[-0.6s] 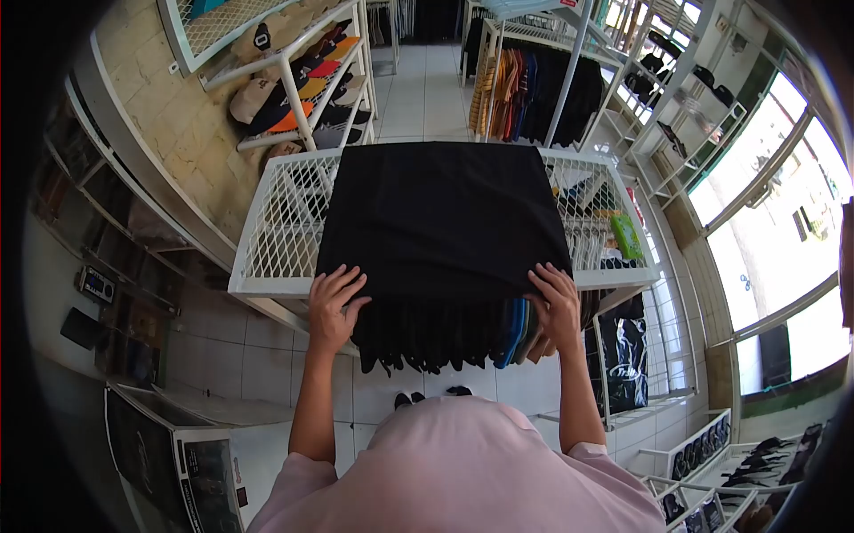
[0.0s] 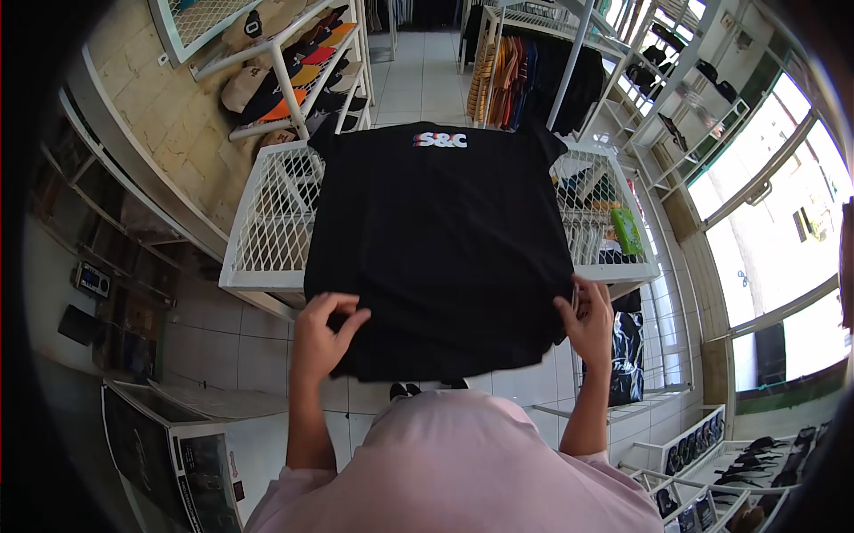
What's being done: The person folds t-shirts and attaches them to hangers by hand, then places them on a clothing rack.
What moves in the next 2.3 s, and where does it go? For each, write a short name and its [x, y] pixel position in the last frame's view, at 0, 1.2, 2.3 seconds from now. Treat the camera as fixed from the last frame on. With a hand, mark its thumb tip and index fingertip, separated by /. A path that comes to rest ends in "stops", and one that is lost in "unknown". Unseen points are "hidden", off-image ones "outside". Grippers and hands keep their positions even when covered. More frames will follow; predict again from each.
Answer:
left hand: [365, 313]/[356, 305] [395, 246]/[383, 231] [355, 305]/[355, 300]
right hand: [561, 300]/[574, 282] [476, 246]/[490, 239] [536, 295]/[538, 291]

